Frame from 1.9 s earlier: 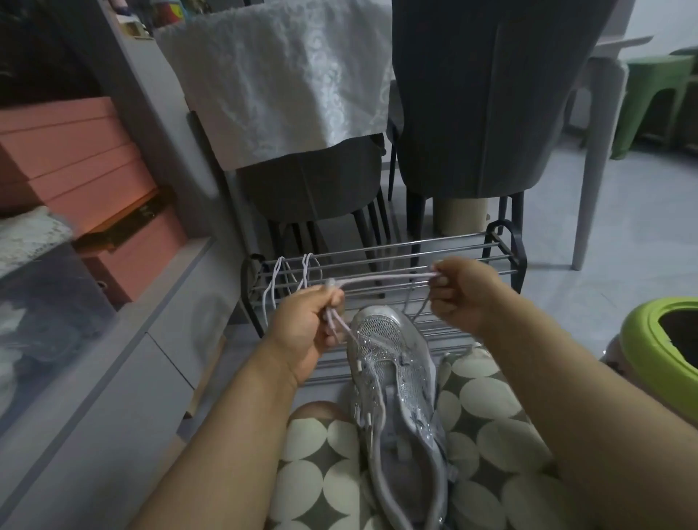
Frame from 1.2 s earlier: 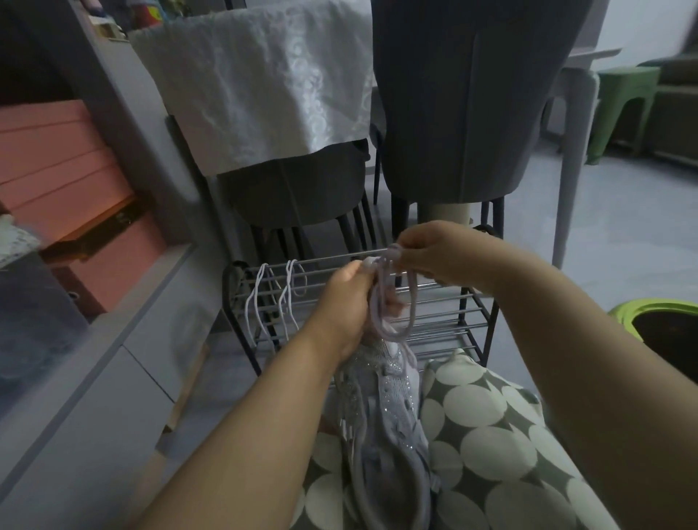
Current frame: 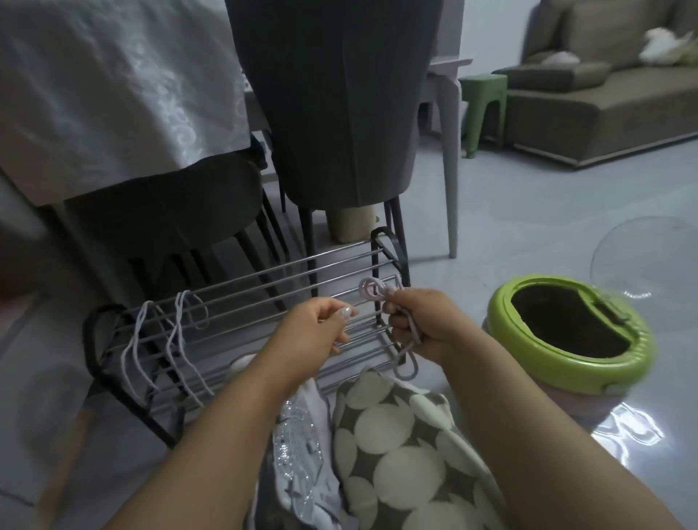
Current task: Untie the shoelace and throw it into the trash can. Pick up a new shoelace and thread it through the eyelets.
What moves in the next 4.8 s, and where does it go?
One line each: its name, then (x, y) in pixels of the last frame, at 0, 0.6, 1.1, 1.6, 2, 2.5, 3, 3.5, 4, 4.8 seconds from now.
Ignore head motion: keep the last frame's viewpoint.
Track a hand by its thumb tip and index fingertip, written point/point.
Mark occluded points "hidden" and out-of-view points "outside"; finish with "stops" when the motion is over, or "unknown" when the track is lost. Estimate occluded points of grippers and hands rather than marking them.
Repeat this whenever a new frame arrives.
white shoelace: (180, 333) (180, 333) (180, 333) (180, 333) (180, 333) (180, 333) (180, 333) (180, 333) (180, 331) (198, 316)
silver sneaker: (294, 459) (294, 459) (294, 459) (290, 458) (294, 467) (299, 481) (300, 478) (295, 463) stops
left hand: (344, 308)/(358, 312) (359, 330)/(375, 339) (331, 324)/(348, 330) (222, 373)/(226, 370) (230, 386)/(227, 373) (221, 405)/(228, 396) (212, 392)/(231, 397) (174, 358)/(170, 367) (185, 355)/(185, 355) (199, 303)/(210, 306)

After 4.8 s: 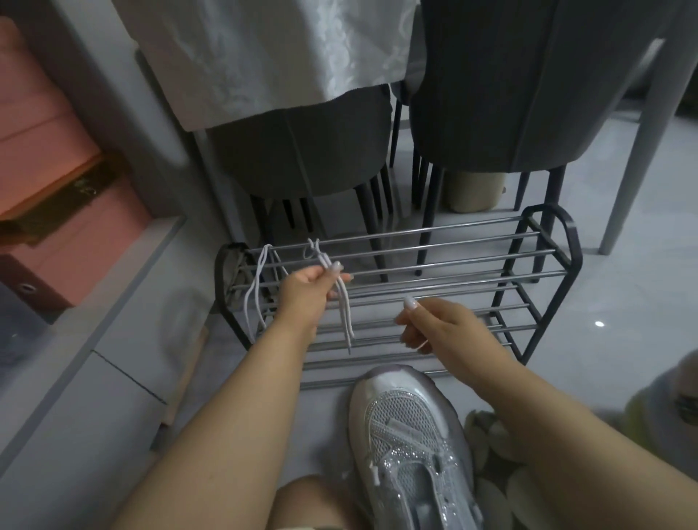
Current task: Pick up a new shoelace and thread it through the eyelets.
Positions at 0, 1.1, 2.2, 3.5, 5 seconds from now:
white shoelace: (334, 279) (263, 138) (407, 444) (393, 450) (403, 421)
silver sneaker: (412, 464) (412, 464) (412, 464) (426, 499) (422, 487)
left hand: (336, 264)/(346, 270) (130, 36)/(241, 106) (454, 494)/outside outside/(454, 497) (395, 428)/(439, 477)
right hand: (405, 297)/(393, 323) (496, 331)/(478, 371) (454, 448)/(459, 450) (437, 459)/(462, 478) (450, 518)/(431, 454)

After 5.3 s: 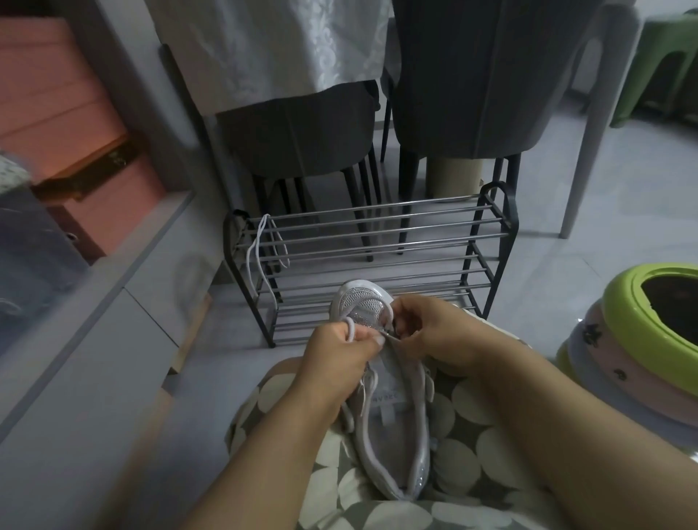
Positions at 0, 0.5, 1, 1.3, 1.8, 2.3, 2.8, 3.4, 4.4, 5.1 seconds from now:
white shoelace: (353, 323) (357, 324) (356, 329) (356, 330) (338, 331) (311, 308) (314, 311) (321, 315) (334, 327) (340, 334)
left hand: (379, 338)/(385, 340) (389, 335)/(390, 344) (379, 366)/(376, 375) (389, 337)/(371, 363) (318, 281)/(346, 307) (231, 228)/(259, 229) (258, 249)/(283, 248) (335, 321)/(336, 320) (334, 329)/(328, 330) (333, 332)/(325, 320)
right hand: (396, 352)/(385, 331) (400, 352)/(385, 329) (408, 356)/(388, 333) (403, 355)/(383, 331) (398, 353)/(381, 320) (390, 366)/(398, 370) (331, 333)/(343, 336) (343, 321)/(346, 321) (364, 355)/(349, 337) (368, 351)/(349, 336)

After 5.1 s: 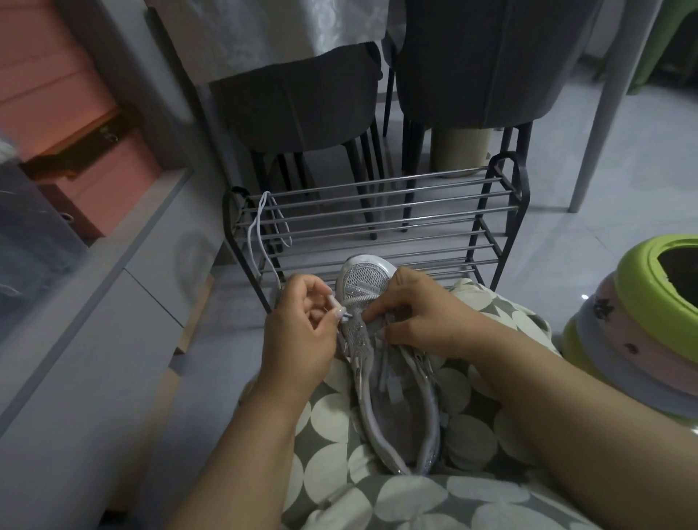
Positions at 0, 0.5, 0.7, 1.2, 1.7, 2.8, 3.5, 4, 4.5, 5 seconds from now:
white shoelace: (347, 310) (354, 310) (356, 308) (360, 306) (358, 313) (358, 311) (357, 311) (355, 318) (358, 327) (349, 304)
left hand: (340, 308)/(332, 296) (352, 310)/(348, 311) (347, 311)/(350, 315) (362, 353)/(357, 311) (339, 335)/(347, 315) (341, 327)/(347, 304) (339, 330)/(331, 297) (340, 332)/(335, 301) (354, 329)/(347, 308) (359, 309)/(366, 303)
right hand: (377, 327)/(356, 312) (375, 326)/(355, 313) (375, 325)/(357, 315) (382, 303)/(364, 326) (368, 332)/(358, 315) (379, 323)/(353, 312) (375, 326)/(360, 315) (351, 325)/(370, 323) (378, 364)/(383, 369) (370, 298)/(383, 343)

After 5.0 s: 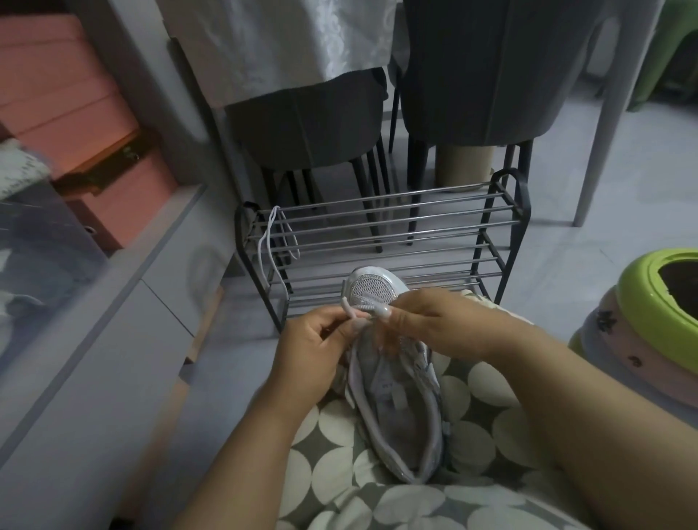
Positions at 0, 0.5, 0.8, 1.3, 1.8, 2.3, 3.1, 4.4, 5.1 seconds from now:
white shoelace: (356, 311) (351, 309) (369, 302) (366, 288) (362, 250) (373, 250) (340, 161) (347, 167) (354, 180)
left hand: (364, 317)/(371, 311) (360, 311)/(365, 310) (357, 298)/(363, 297) (368, 284)/(366, 276) (359, 211)/(363, 213) (347, 291)/(347, 305) (323, 133)/(335, 140) (346, 129)/(352, 140) (351, 126)/(360, 139)
right hand: (375, 305)/(387, 349) (389, 337)/(370, 343) (389, 307)/(394, 305) (365, 301)/(372, 303) (356, 280)/(354, 281) (360, 250)/(362, 277) (348, 230)/(356, 261) (325, 91)/(336, 122) (345, 224)/(352, 248)

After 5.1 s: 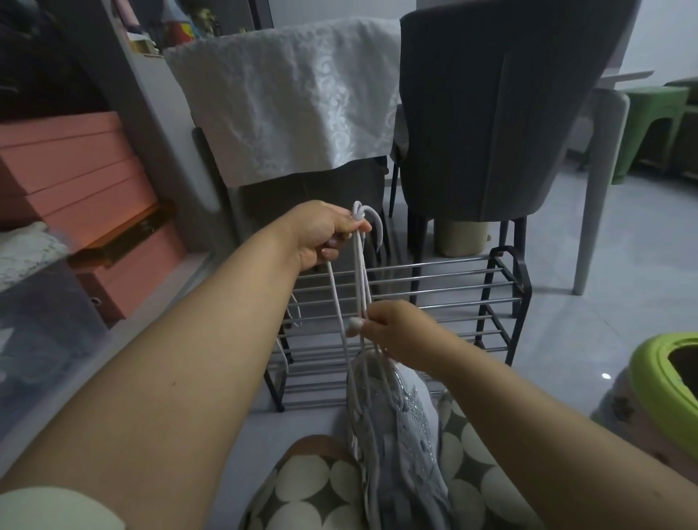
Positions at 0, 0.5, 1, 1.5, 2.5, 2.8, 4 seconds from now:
white shoelace: (360, 273) (366, 301) (363, 283) (374, 287) (360, 302) (366, 314) (360, 284)
left hand: (357, 223)/(366, 234) (349, 227)/(374, 269) (381, 314)/(389, 338) (384, 313)/(387, 343) (365, 238)/(368, 266) (362, 265)/(373, 291) (285, 375)/(291, 385)
right hand: (351, 318)/(358, 339) (349, 254)/(353, 274) (345, 187)/(343, 216) (355, 203)/(351, 228) (350, 320)/(372, 339) (358, 315)/(366, 334) (406, 249)/(388, 273)

